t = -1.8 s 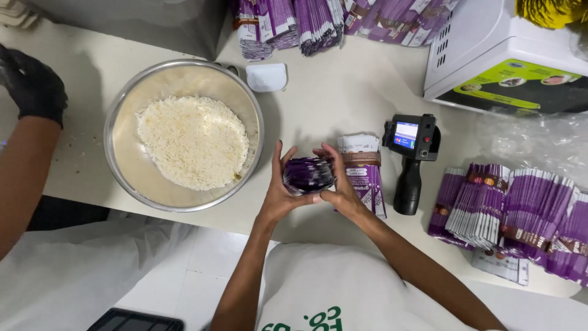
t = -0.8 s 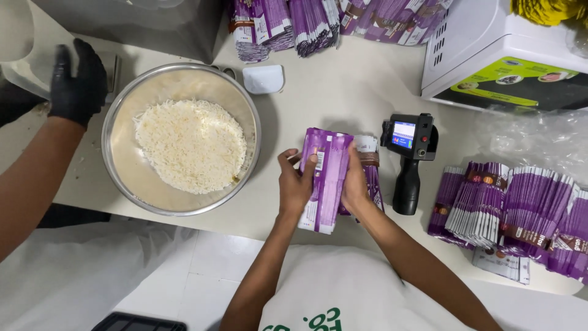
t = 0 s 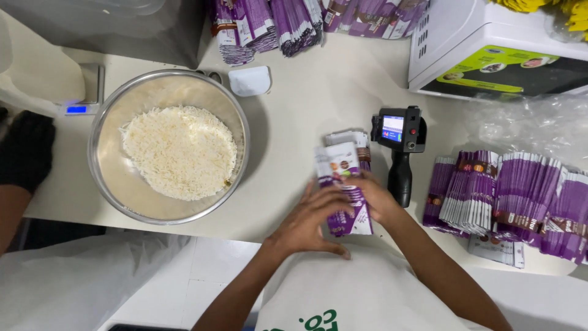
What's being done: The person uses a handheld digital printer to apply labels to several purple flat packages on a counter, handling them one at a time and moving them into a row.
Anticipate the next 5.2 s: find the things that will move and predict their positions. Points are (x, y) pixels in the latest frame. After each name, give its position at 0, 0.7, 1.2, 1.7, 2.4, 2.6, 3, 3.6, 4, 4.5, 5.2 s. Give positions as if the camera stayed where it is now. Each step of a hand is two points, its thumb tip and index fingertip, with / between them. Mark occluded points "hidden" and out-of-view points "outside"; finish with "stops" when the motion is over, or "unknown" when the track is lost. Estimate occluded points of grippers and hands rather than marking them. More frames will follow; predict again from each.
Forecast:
small stack of purple packages: (343, 188) (349, 177) (351, 174) hidden hidden hidden hidden hidden hidden hidden hidden
banded bundle of purple packages: (356, 152) (360, 151) (352, 153) (356, 168) (352, 192) (354, 153) (380, 58) (388, 63) (394, 68) stops
thick stack of purple packages: (296, 23) (296, 23) (296, 23) (296, 23) (296, 23) (296, 23) outside (282, 12) (295, 7) (307, 42) (337, 95)
brown band: hidden hidden hidden hidden outside outside outside outside outside (306, 26) (339, 36)
left hand: (350, 257)/(353, 213) (345, 143)/(345, 149) (350, 144)/(347, 146) (356, 140)/(340, 145) (349, 164)/(359, 171) (343, 111)/(330, 114) outside (307, 8)/(277, 8) (304, 2)/(288, 6) outside/(288, 6) (332, 8)/(292, 32)
right hand: (339, 179)/(338, 174) (370, 186)/(368, 166) (351, 156)/(366, 151) (344, 163)/(352, 153) (361, 194)/(346, 195) (354, 151)/(356, 147) (372, 44)/(397, 46) (371, 40)/(386, 21) (284, 17)/(313, 16) (317, 45)/(323, 37) (334, 88)/(344, 83)

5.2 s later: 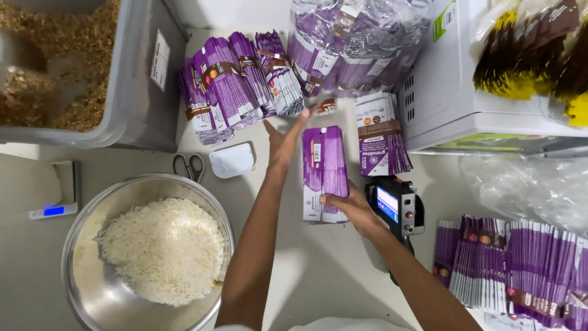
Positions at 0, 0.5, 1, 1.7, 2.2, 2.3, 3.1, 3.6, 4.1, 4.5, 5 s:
black handheld printer: (397, 217) (397, 217) (397, 217) (402, 210) (430, 264) (420, 269) (372, 270) (416, 248) (382, 267) (365, 263) (374, 260)
thick stack of purple packages: (324, 174) (318, 177) (303, 173) stops
brown band: (322, 108) (334, 122) stops
thin stack of purple packages: hidden hidden (329, 186) (364, 282) (358, 289) (357, 291) (346, 296) (351, 294) stops
purple flat package: hidden hidden hidden hidden hidden hidden hidden (346, 275) (285, 273) stops
left hand: (306, 112)/(269, 123) (327, 182)/(310, 153) (335, 198)/(318, 172) (367, 285)/(357, 252) (336, 292)/(320, 271) (336, 294)/(323, 272) (338, 293)/(327, 273) (332, 289)/(321, 280) (339, 292)/(325, 276) (338, 288)/(325, 276) (335, 289)/(321, 273)
right hand: (317, 198)/(329, 179) (311, 204)/(317, 186) (319, 213)/(323, 188) (395, 239)/(397, 231) (422, 304)/(420, 285) (416, 308)/(416, 305) (375, 303)/(381, 297) (403, 288)/(417, 276) (384, 304)/(392, 300) (371, 295)/(378, 289) (381, 297)/(386, 294)

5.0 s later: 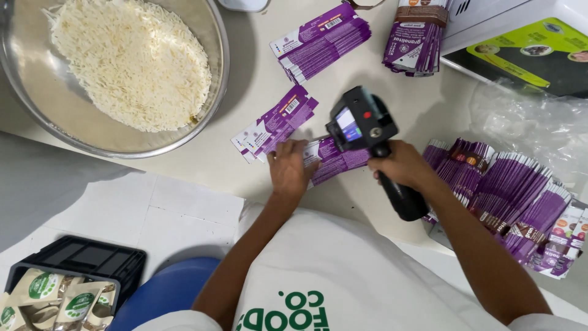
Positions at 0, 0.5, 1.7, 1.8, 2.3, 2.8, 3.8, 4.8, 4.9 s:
black handheld printer: (371, 136) (399, 125) (367, 143) (383, 133) (355, 145) (410, 121) (409, 122) (405, 131) (397, 134)
purple flat package: hidden hidden hidden (334, 147) (275, 119) (275, 119) hidden hidden hidden
purple flat package: hidden hidden hidden hidden hidden hidden hidden (314, 142) (288, 124)
left hand: (316, 164)/(306, 145) (291, 149)/(283, 139) (317, 167)/(309, 158) (315, 164)/(307, 158) (315, 167)/(307, 157) (309, 160)/(299, 149) (306, 159)/(302, 154) (282, 146)/(283, 141) (264, 141)/(255, 125)
right hand: (367, 169)/(371, 170) (386, 157)/(393, 162) (364, 172)/(369, 173) (378, 164)/(383, 167) (355, 175)/(358, 174) (390, 153)/(402, 160) (389, 153)/(401, 161) (383, 164)/(395, 169) (381, 166)/(391, 171)

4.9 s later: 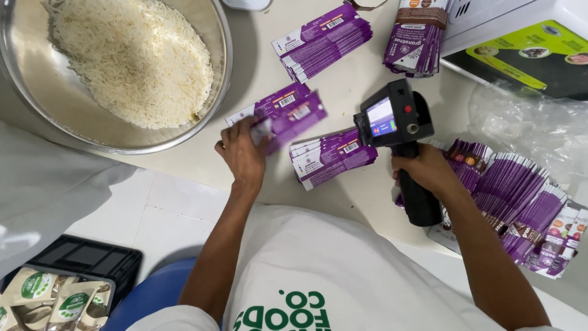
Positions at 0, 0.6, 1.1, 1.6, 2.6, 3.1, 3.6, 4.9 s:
black handheld printer: (399, 131) (376, 138) (359, 145) (357, 145) (366, 139) (404, 121) (359, 146) (371, 141)
purple flat package: (288, 122) (271, 115) hidden hidden hidden hidden hidden hidden
left hand: (264, 139)/(256, 122) (316, 162)/(308, 161) (318, 166)/(305, 155) (318, 165)/(306, 153) (317, 162)/(309, 147) (313, 160)/(307, 148) stops
right hand: (382, 164)/(391, 169) (374, 170)/(379, 170) (359, 176)/(363, 174) (357, 176)/(359, 175) (359, 169)/(364, 171) (386, 150)/(397, 156) (356, 177)/(360, 178) (365, 169)/(369, 170)

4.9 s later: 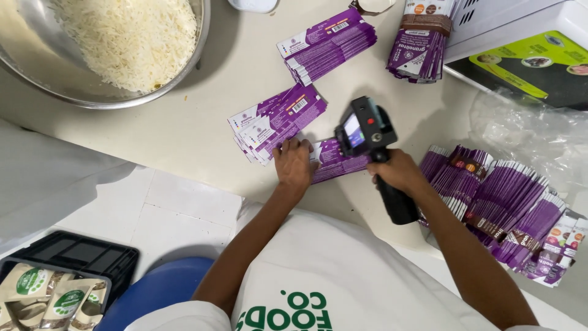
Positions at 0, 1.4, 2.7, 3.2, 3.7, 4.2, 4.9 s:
black handheld printer: (373, 143) (400, 140) (362, 144) (386, 138) (360, 145) (383, 139) (381, 138)
purple flat package: hidden (326, 141) (284, 114) (284, 114) (284, 114) hidden hidden
left hand: (315, 165)/(310, 154) (308, 153)/(302, 147) (321, 160)/(315, 144) (319, 158)/(313, 143) (319, 160)/(314, 146) (312, 146)/(303, 141) (318, 152)/(315, 149)
right hand: (367, 172)/(371, 172) (385, 170)/(388, 177) (355, 171)/(358, 173) (374, 164)/(379, 167) (354, 172)/(358, 173) (371, 168)/(375, 172) (372, 168)/(376, 168)

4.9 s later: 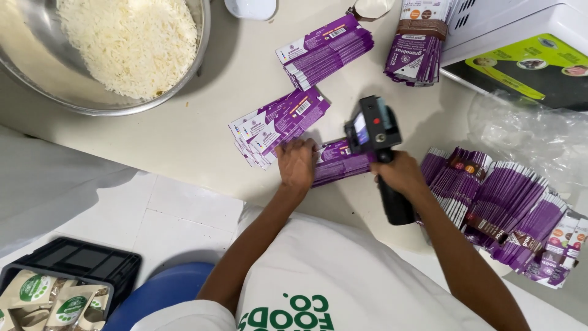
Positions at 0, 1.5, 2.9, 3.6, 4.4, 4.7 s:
black handheld printer: (379, 142) (363, 147) (357, 146) (358, 147) (363, 149) (394, 137)
left hand: (317, 156)/(314, 153) (316, 164)/(308, 152) (319, 162)/(312, 151) (318, 161)/(311, 149) (315, 163)/(311, 155) (284, 144)/(277, 133)
right hand: (370, 171)/(374, 171) (353, 169)/(358, 172) (347, 169)/(354, 172) (346, 169)/(352, 174) (354, 170)/(360, 174) (378, 159)/(385, 163)

